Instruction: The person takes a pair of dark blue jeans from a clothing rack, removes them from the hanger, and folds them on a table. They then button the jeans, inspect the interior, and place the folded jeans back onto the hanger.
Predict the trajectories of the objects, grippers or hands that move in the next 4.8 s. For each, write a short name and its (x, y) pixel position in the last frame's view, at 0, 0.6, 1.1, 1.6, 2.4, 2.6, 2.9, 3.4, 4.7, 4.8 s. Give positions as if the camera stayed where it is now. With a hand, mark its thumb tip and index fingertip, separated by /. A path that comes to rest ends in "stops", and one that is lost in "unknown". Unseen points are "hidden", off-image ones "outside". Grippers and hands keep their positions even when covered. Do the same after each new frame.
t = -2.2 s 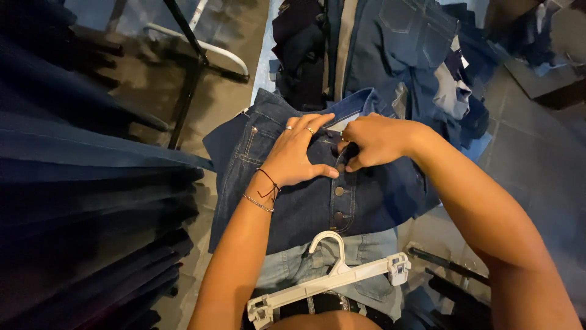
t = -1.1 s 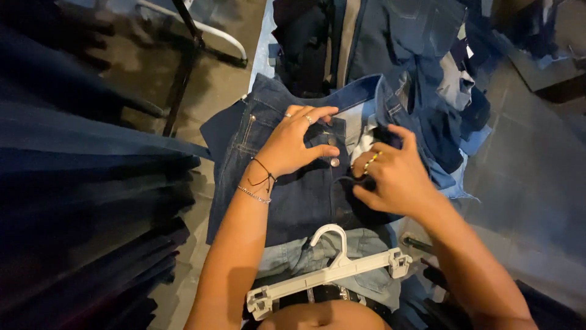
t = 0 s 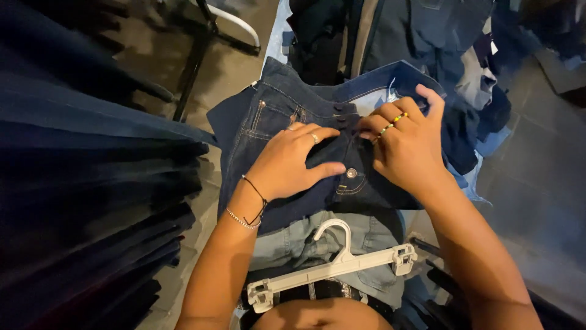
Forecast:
left hand: (341, 167)/(339, 133) (340, 163)/(336, 159) (339, 161)/(338, 154) (343, 160)/(333, 156) (346, 168)/(334, 167) (345, 163)/(335, 164) (344, 166)/(337, 162) (336, 151)/(327, 154) (337, 171)/(334, 172) (333, 165)/(332, 169)
right hand: (358, 127)/(365, 128) (361, 169)/(380, 156) (355, 160)/(364, 158) (355, 163)/(363, 155) (351, 160)/(360, 160) (357, 152)/(355, 157) (359, 166)/(349, 170) (396, 190)/(371, 159) (344, 156)/(353, 149) (341, 159)/(351, 154)

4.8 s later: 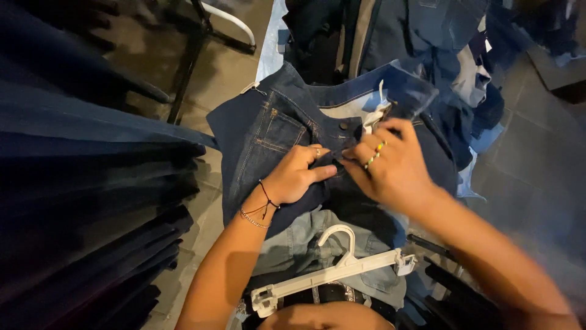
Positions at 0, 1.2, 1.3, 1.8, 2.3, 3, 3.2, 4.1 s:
left hand: (336, 167)/(334, 172) (342, 178)/(336, 173) (340, 176)/(334, 173) (340, 175)/(337, 172) (350, 182)/(341, 177) (340, 165)/(338, 174) (339, 163)/(335, 171) (304, 113)/(312, 102)
right hand: (344, 162)/(354, 156) (351, 169)/(374, 173) (354, 164)/(366, 170) (344, 160)/(356, 166) (358, 177)/(373, 171) (352, 177)/(355, 173) (368, 190)/(372, 188) (405, 140)/(406, 126)

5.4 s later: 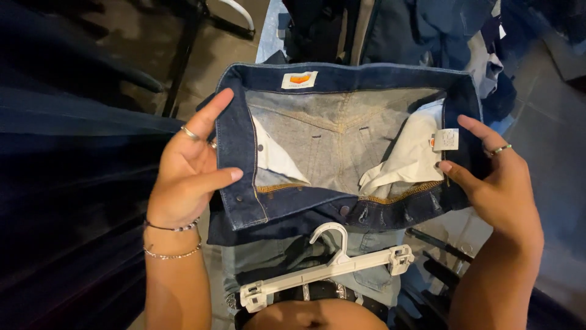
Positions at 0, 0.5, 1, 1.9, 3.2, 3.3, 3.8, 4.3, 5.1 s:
dark blue button-fly jeans: (341, 154) (341, 160) (337, 160) (349, 155) (344, 144) (339, 145) (326, 144) stops
left hand: (243, 171)/(228, 96) (229, 174)/(219, 109) (241, 155)/(238, 121) (281, 164)/(279, 136) (287, 69)/(289, 43) (292, 86)/(295, 69) (340, 192)/(330, 169) (340, 199)/(340, 187) (335, 184)/(341, 185)
right hand: (441, 166)/(458, 121) (439, 172)/(456, 125) (438, 170)/(460, 122) (500, 188)/(477, 147) (477, 121)/(478, 105) (476, 131)/(472, 106) (365, 189)/(339, 163) (352, 192)/(343, 169) (365, 207)/(382, 199)

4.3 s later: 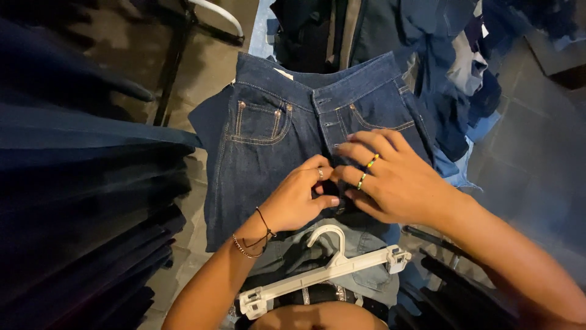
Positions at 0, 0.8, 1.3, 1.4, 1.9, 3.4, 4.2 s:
left hand: (337, 201)/(337, 190) (331, 187)/(337, 188) (347, 191)/(346, 189) (346, 192)/(346, 190) (359, 204)/(350, 190) (326, 167)/(328, 166) (329, 182)/(318, 185)
right hand: (348, 194)/(339, 172) (362, 208)/(378, 200) (368, 198)/(368, 198) (367, 197)/(367, 198) (359, 194)/(362, 187) (362, 180)/(356, 157) (339, 176)/(343, 171)

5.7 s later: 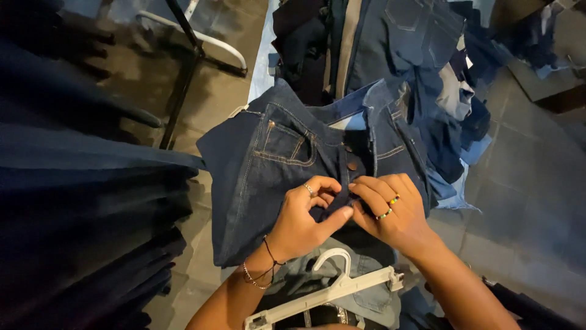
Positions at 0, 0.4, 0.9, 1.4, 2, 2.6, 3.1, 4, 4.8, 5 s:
left hand: (349, 211)/(338, 191) (345, 204)/(341, 193) (344, 200)/(343, 192) (347, 207)/(339, 195) (346, 208)/(325, 190) (344, 199)/(323, 183) (351, 212)/(330, 195) (349, 181)/(335, 150) (345, 184)/(364, 157) (349, 185)/(371, 160)
right hand: (355, 196)/(353, 188) (352, 196)/(349, 192) (358, 197)/(354, 187) (359, 204)/(357, 197) (354, 201)/(364, 198) (355, 191)/(369, 206) (360, 183)/(368, 177) (378, 167)/(379, 161) (370, 171)/(374, 178) (366, 178)/(369, 181)

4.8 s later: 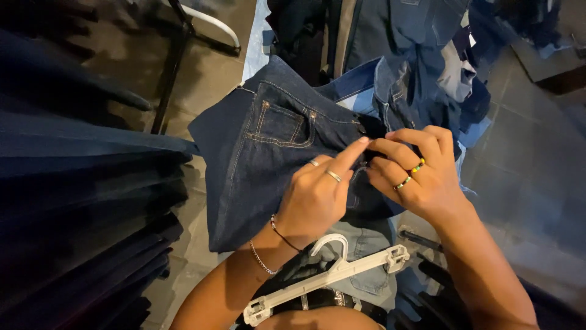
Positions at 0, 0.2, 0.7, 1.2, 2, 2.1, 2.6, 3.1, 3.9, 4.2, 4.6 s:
dark blue button-fly jeans: (322, 154) (320, 154) (318, 153) (321, 155) (325, 155) (324, 155) (324, 153) (327, 157) (338, 163) (350, 162) (354, 172)
left hand: (345, 169)/(366, 141) (349, 170)/(374, 144) (366, 182)/(362, 144) (362, 181)/(359, 157) (355, 181)/(346, 174) (354, 181)/(344, 177) (369, 183)/(352, 173) (382, 217)/(361, 204) (379, 157)/(356, 115) (380, 155)/(360, 142) (378, 176)/(351, 166)
right hand: (372, 156)/(376, 162) (367, 162)/(370, 166) (367, 166)/(371, 171) (377, 167)/(382, 170) (386, 175)/(390, 172) (386, 175)/(394, 169) (385, 176)/(409, 178) (386, 170)/(381, 122) (415, 198)/(395, 165) (408, 174)/(409, 163) (396, 194)/(401, 182)

